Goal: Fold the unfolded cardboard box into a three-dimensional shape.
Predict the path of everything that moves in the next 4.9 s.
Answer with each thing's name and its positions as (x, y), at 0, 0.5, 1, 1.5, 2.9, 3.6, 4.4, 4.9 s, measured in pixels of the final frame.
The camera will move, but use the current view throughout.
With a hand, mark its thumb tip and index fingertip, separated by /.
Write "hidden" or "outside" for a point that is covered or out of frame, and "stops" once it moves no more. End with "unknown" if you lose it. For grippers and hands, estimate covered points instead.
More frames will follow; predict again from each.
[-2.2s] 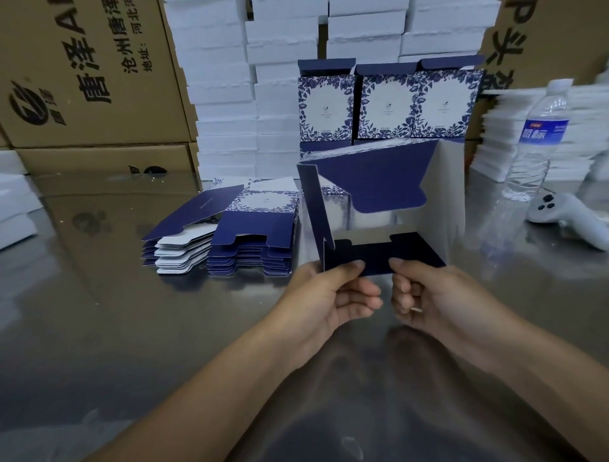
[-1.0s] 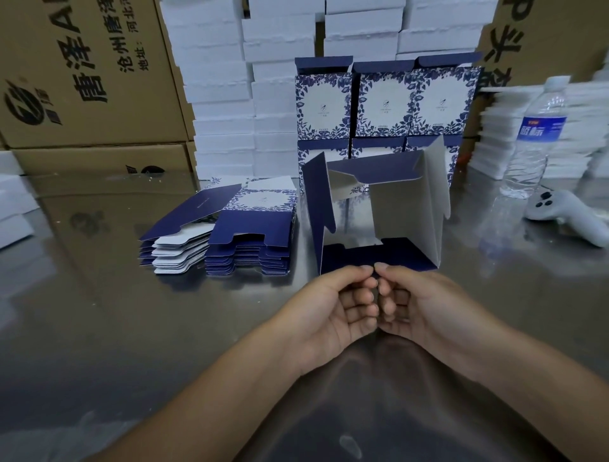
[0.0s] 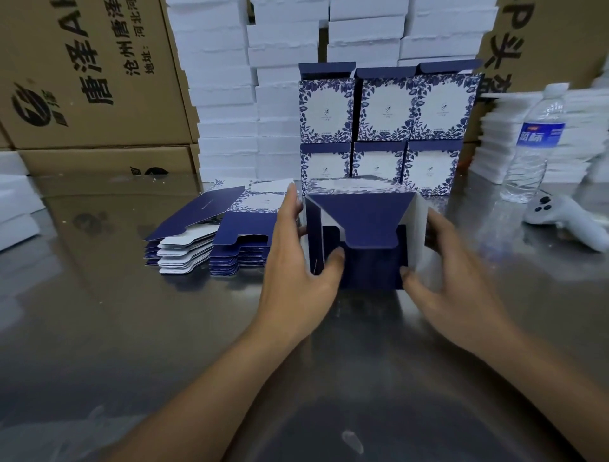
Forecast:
navy and white floral cardboard box: (364, 236) (352, 242) (367, 246) (369, 246) (362, 237) (345, 232) (391, 245) (393, 252)
left hand: (343, 247)/(300, 179) (339, 218)/(329, 208) (350, 223)/(343, 218) (353, 225)/(345, 218) (345, 224)/(340, 213) (315, 203)/(312, 208) (341, 226)/(344, 194) (355, 246)/(327, 270)
right hand: (396, 268)/(408, 205) (442, 224)/(402, 231) (403, 237)/(428, 266) (407, 245)/(439, 273) (390, 280)/(409, 300) (388, 277)/(423, 301) (438, 218)/(420, 216) (446, 213)/(429, 228)

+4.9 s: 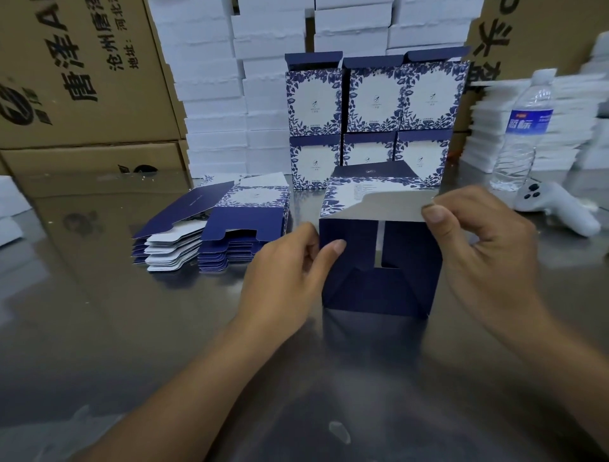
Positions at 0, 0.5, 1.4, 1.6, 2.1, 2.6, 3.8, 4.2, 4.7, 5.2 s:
navy and white floral cardboard box: (379, 242) (375, 246) (373, 244) (375, 243) (376, 243) (375, 242) (378, 240) (368, 258) stops
left hand: (341, 237)/(314, 262) (320, 228)/(301, 258) (334, 243)/(308, 268) (334, 260)/(303, 284) (335, 267)/(309, 287) (335, 286)/(308, 295) (346, 232)/(341, 208) (361, 235)/(360, 228) (363, 234)/(361, 227) (343, 229)/(347, 225)
right hand: (430, 200)/(414, 217) (431, 203)/(412, 221) (424, 205)/(408, 218) (425, 205)/(408, 216) (424, 205)/(409, 217) (424, 204)/(410, 217) (389, 231)/(394, 214) (382, 237)/(379, 226) (383, 236)/(383, 218) (392, 230)/(390, 221)

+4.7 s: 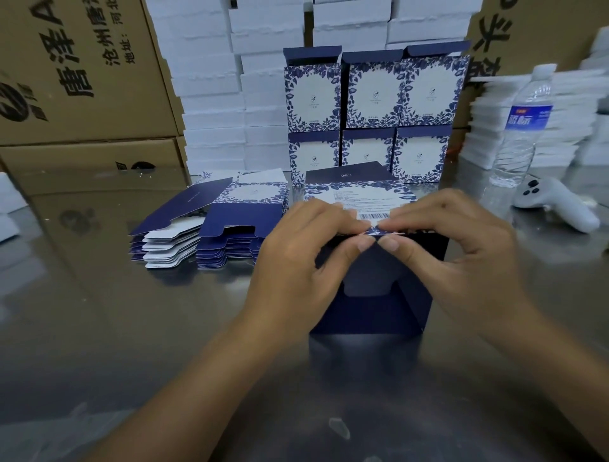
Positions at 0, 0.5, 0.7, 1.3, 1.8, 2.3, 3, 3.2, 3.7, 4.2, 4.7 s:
navy and white floral cardboard box: (369, 252) (370, 249) (370, 247) (366, 241) (364, 239) (368, 241) (368, 232) (355, 238) (352, 225) (359, 196) (425, 173)
left hand: (363, 229)/(361, 223) (343, 224)/(346, 220) (337, 225)/(347, 212) (322, 217)/(331, 210) (321, 217)/(322, 216) (346, 243)/(329, 189) (299, 191)/(299, 152) (280, 188)/(302, 168) (271, 191)/(300, 175) (260, 211)/(283, 190) (304, 182)/(284, 165)
right hand: (383, 231)/(383, 213) (392, 226)/(390, 216) (409, 214)/(409, 214) (431, 205)/(422, 200) (402, 220)/(411, 200) (380, 248)/(405, 188) (440, 188)/(434, 165) (421, 204)/(422, 181) (410, 217)/(391, 212) (399, 223)/(431, 180) (443, 181)/(514, 167)

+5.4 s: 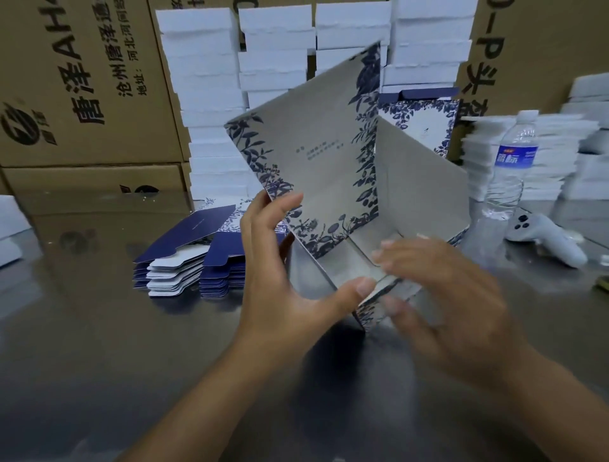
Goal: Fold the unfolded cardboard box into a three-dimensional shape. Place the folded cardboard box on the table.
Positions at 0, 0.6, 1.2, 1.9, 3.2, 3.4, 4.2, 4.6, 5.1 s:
navy and white floral cardboard box: (366, 214) (397, 210) (404, 227) (367, 210) (372, 254) (375, 258) (370, 257) (373, 260) (368, 270)
left hand: (369, 277)/(308, 195) (393, 309)/(333, 191) (390, 314)/(336, 192) (382, 310)/(312, 176) (333, 242)/(324, 207) (353, 258)/(358, 261) (340, 247)/(340, 269) (321, 244)/(324, 268) (302, 234)/(309, 246)
right hand: (378, 277)/(379, 253) (348, 267)/(352, 238) (346, 266)/(357, 262) (344, 233)/(324, 245) (360, 257)/(361, 264) (361, 258)/(362, 267) (371, 258)/(380, 284) (379, 254)/(387, 285) (388, 254)/(397, 293)

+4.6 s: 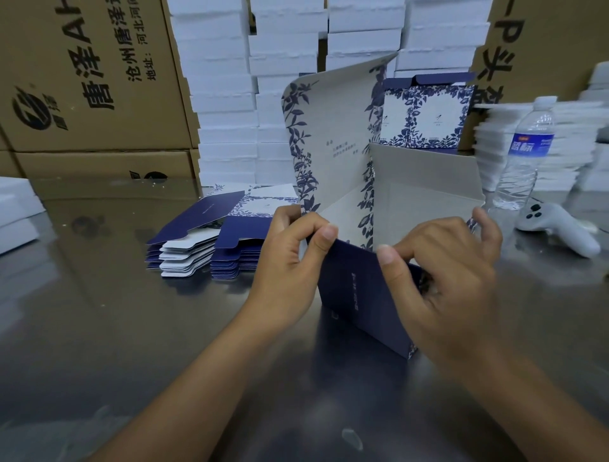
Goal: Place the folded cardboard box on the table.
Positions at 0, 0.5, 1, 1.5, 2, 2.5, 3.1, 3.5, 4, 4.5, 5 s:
navy and white floral cardboard box: (385, 240) (380, 249) (376, 253) (375, 256) (352, 263) (348, 262) (352, 260) (357, 261) (362, 265) (371, 266) (380, 269)
left hand: (334, 224)/(335, 248) (315, 214)/(321, 226) (303, 213)/(305, 223) (303, 206)/(317, 221) (291, 207)/(300, 194) (288, 213)/(298, 192) (299, 219)/(311, 191) (302, 218)/(310, 190) (310, 226)/(323, 192) (318, 230)/(331, 195) (325, 231)/(335, 196)
right hand: (392, 233)/(398, 265) (401, 233)/(408, 273) (425, 233)/(419, 271) (408, 234)/(406, 268) (432, 204)/(429, 255) (384, 249)/(437, 274) (381, 232)/(390, 257) (393, 226)/(408, 253) (394, 225)/(398, 228) (391, 215)/(402, 217) (395, 206)/(396, 209)

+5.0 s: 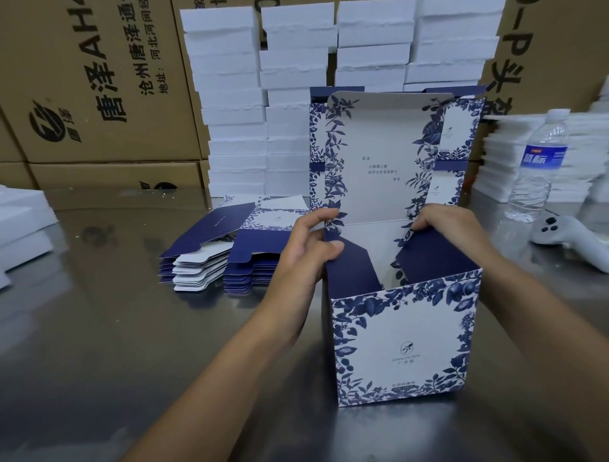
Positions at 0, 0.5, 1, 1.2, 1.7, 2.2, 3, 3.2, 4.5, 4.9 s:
navy and white floral cardboard box: (400, 288) (405, 292) (404, 314) (405, 319) (420, 326) (419, 328) (411, 329) (415, 327) (419, 321) (417, 303)
left hand: (345, 250)/(354, 215) (343, 233)/(340, 213) (332, 239)/(340, 235) (335, 242)/(349, 226) (406, 237)/(403, 239) (413, 231)/(404, 242) (377, 228)/(377, 240) (357, 224)/(365, 237) (362, 232)/(372, 241) (416, 260)/(393, 245)
right hand: (411, 222)/(413, 225) (424, 212)/(416, 222) (415, 224)/(407, 219) (415, 225)/(408, 227) (408, 234)/(405, 247) (409, 235)/(404, 240) (416, 227)/(418, 236) (412, 229)/(412, 236) unknown

